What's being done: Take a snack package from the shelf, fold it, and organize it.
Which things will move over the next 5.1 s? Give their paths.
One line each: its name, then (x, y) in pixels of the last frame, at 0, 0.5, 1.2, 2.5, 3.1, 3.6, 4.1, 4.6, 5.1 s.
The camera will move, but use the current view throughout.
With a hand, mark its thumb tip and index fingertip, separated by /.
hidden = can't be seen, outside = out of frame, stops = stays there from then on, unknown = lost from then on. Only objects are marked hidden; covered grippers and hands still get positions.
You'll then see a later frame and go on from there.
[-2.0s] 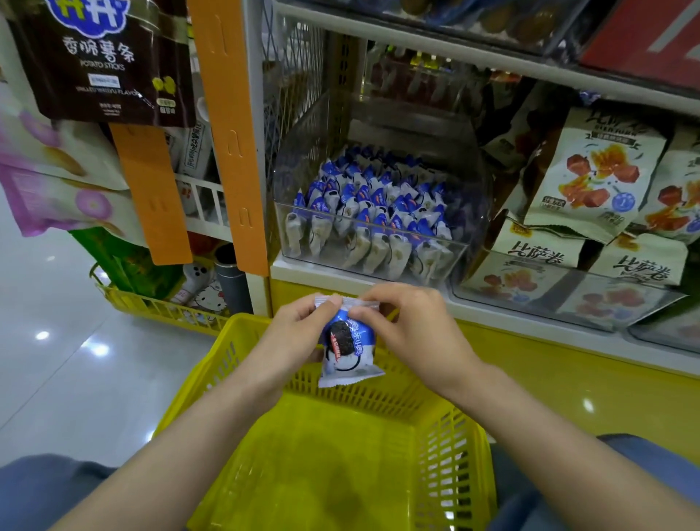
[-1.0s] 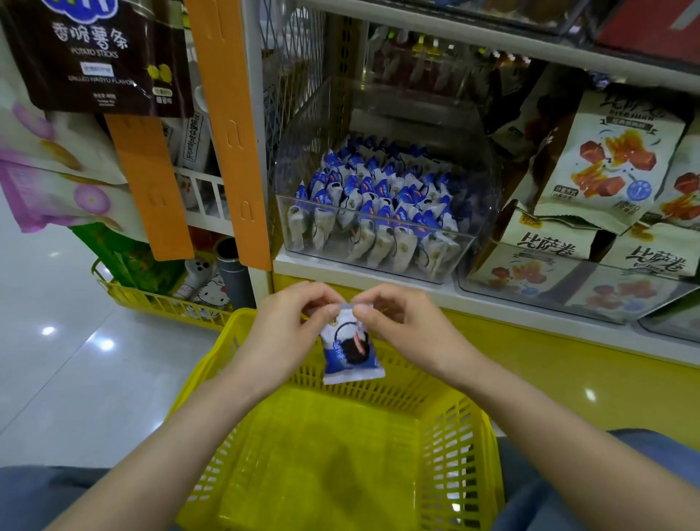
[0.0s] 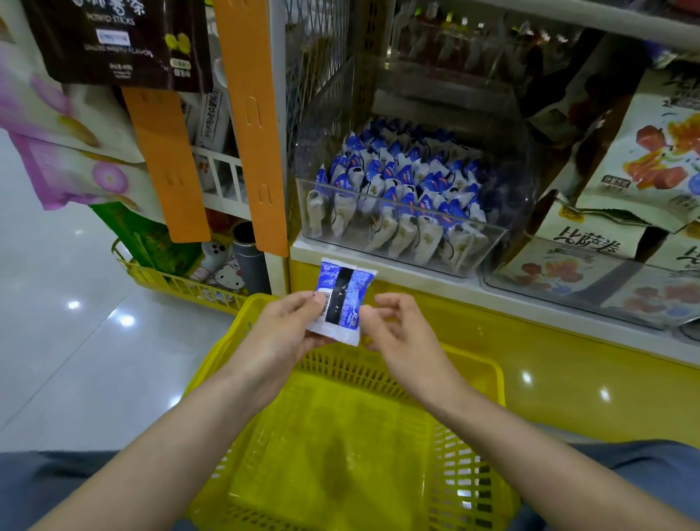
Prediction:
blue and white cookie packet: (341, 301) (322, 321) (293, 350) (297, 325) (311, 336) (313, 336) (308, 317) (315, 307) (307, 319)
left hand: (325, 294)/(347, 299) (317, 332)/(309, 316) (285, 314)/(270, 334) (274, 302)/(291, 306) (296, 304)/(299, 324) (308, 298)/(309, 314) (285, 289)/(298, 299) (304, 284)/(315, 286) (317, 300)/(314, 299)
right hand: (354, 310)/(363, 299) (318, 314)/(312, 307) (281, 360)/(300, 341) (307, 325)/(305, 318) (328, 297)/(325, 314) (322, 305)/(324, 318) (308, 320)/(316, 295) (310, 336)/(319, 305) (309, 315)/(316, 302)

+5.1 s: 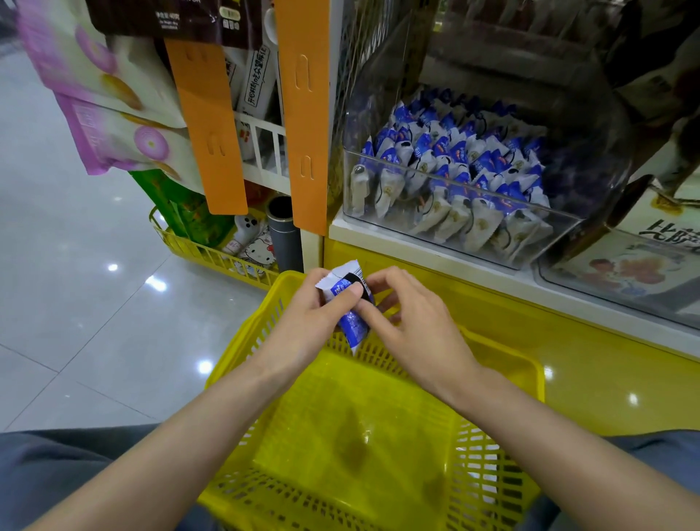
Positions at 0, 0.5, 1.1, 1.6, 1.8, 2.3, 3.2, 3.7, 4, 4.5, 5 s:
blue and white cookie packet: (348, 303) (340, 295) (374, 278) (379, 261) (369, 234) (374, 220) (393, 212) (444, 114) (434, 172) (410, 191) (414, 184)
blue and white cookie packet: (433, 205) (433, 205) (433, 205) (433, 205) (433, 205) (427, 201) (347, 221) (338, 208) (339, 210) (346, 214) (373, 241)
left hand: (359, 284)/(355, 283) (337, 273)/(338, 268) (351, 268)/(358, 271) (378, 251)/(383, 248) (368, 221)/(367, 217) (371, 203)/(368, 201) (365, 196)/(381, 188) (349, 182)/(366, 182) (348, 187)/(359, 187) (357, 188)/(359, 184) (378, 225)/(388, 205)
right hand: (351, 300)/(357, 286) (337, 316)/(346, 269) (400, 249)/(386, 280) (419, 190)/(407, 201) (449, 131)/(442, 130) (420, 178)/(432, 164) (385, 150)/(388, 146) (458, 69)/(459, 75) (435, 143)/(438, 145) (403, 166)/(419, 168) (384, 208)/(384, 192)

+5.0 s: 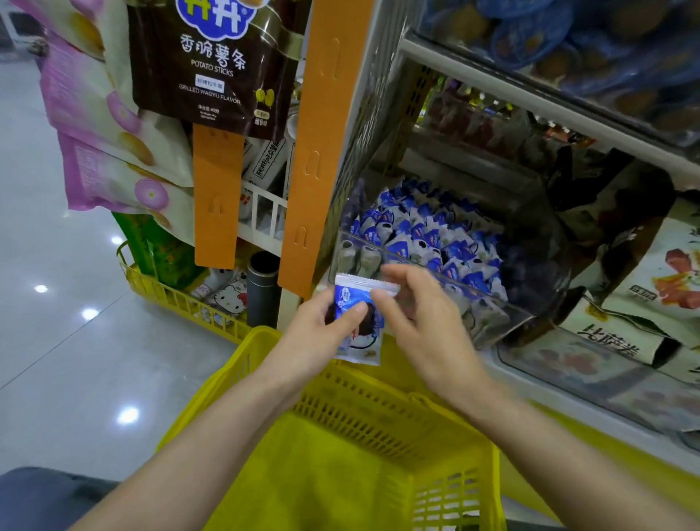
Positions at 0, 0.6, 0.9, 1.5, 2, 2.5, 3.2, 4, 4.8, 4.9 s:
blue and white cookie packet: (361, 319) (367, 372) (376, 360) (373, 366) (373, 392) (372, 327) (385, 340) (366, 363) (386, 348) (378, 341)
left hand: (365, 302)/(375, 284) (368, 325)/(363, 347) (379, 329)/(383, 344) (364, 328)/(371, 341) (373, 339)/(369, 359) (358, 311)/(380, 321) (381, 354)/(381, 325) (356, 332)/(356, 346) (378, 333)/(390, 323) (363, 323)/(382, 322)
right hand: (373, 289)/(373, 272) (374, 336)/(378, 352) (392, 323)/(387, 334) (372, 341)/(373, 334) (371, 343)/(377, 353) (369, 361)/(368, 355) (385, 336)/(380, 338) (360, 356)/(367, 333) (353, 363)/(385, 310) (350, 365)/(377, 314)

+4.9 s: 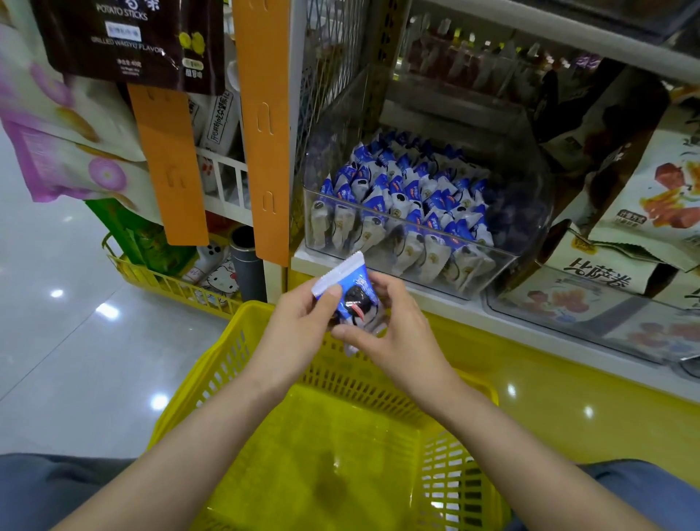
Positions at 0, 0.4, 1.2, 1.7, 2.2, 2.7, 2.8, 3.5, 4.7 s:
blue and white cookie packet: (351, 299) (341, 289) (425, 187) (387, 222) (387, 233) stops
blue and white cookie packet: (410, 244) (410, 244) (410, 244) (410, 244) (410, 244) (406, 247) (404, 244) (354, 299) (368, 302)
left hand: (337, 283)/(357, 280) (317, 262)/(338, 267) (410, 222)/(398, 220) (368, 211)/(371, 200) (360, 225)/(364, 203) (366, 222)/(371, 198) (366, 221)/(371, 196) (348, 273)/(364, 275) (351, 305)/(346, 293)
right hand: (328, 326)/(354, 273) (349, 311)/(345, 301) (421, 184)/(436, 189) (380, 212)/(405, 218) (370, 206)/(391, 226) (404, 213)/(411, 218) (404, 208)/(412, 215) (380, 256)/(361, 259) (395, 297)/(393, 303)

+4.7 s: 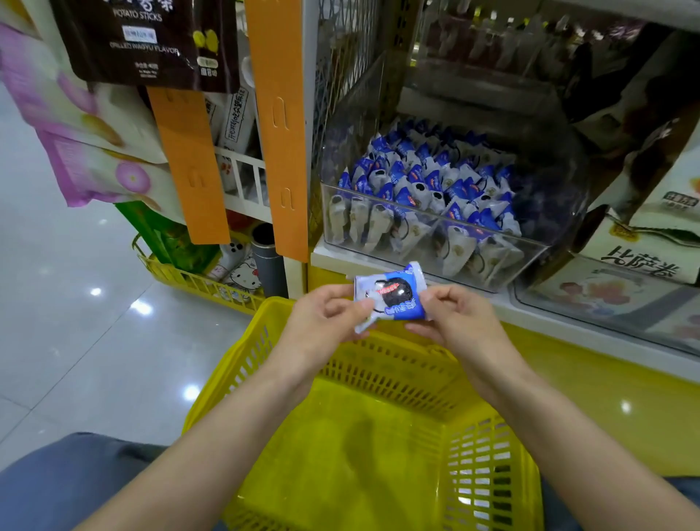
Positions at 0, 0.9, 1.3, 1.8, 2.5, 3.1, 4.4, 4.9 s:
blue and white cookie packet: (389, 297) (379, 347) (375, 289) (389, 291) (391, 303) (381, 326) (379, 304) (430, 266)
left hand: (372, 300)/(367, 288) (382, 300)/(380, 318) (348, 268)/(380, 292) (379, 298)/(377, 268) (369, 306)/(381, 287) (375, 298)/(369, 299) (347, 266)/(359, 292) (411, 216)/(421, 220)
right hand: (418, 291)/(415, 298) (384, 303)/(384, 315) (390, 309)/(388, 307) (394, 295)/(384, 286) (376, 310)/(387, 283) (362, 331)/(367, 296) (375, 331)/(380, 304) (423, 262)/(426, 241)

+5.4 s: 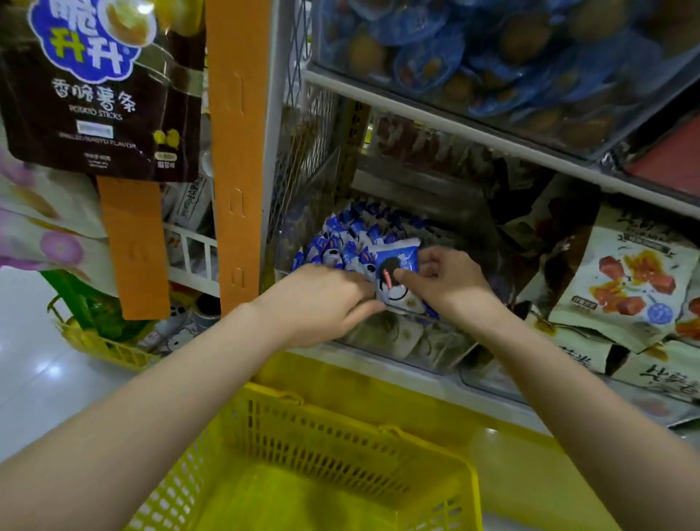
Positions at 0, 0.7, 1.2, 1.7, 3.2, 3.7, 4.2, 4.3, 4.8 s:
blue and white cookie packet: (398, 277) (375, 311) (383, 322) stops
blue and white cookie packet: hidden hidden (408, 326) (378, 283) (344, 374) (327, 405) (355, 409) (362, 381) (328, 366)
left hand: (387, 301)/(366, 307) (346, 311)/(354, 286) (351, 314)/(355, 284) (340, 306)/(343, 285) (318, 377)/(319, 378) (319, 369)/(322, 385) (337, 380)/(341, 389) (321, 374)/(329, 382) (326, 368)/(342, 361)
right hand: (393, 264)/(408, 256) (363, 290)/(374, 292) (382, 292)/(391, 296) (392, 245)/(390, 237) (362, 392)/(370, 375) (328, 422)/(329, 394) (355, 390)/(360, 391) (370, 376)/(370, 375) (342, 395)/(345, 374)

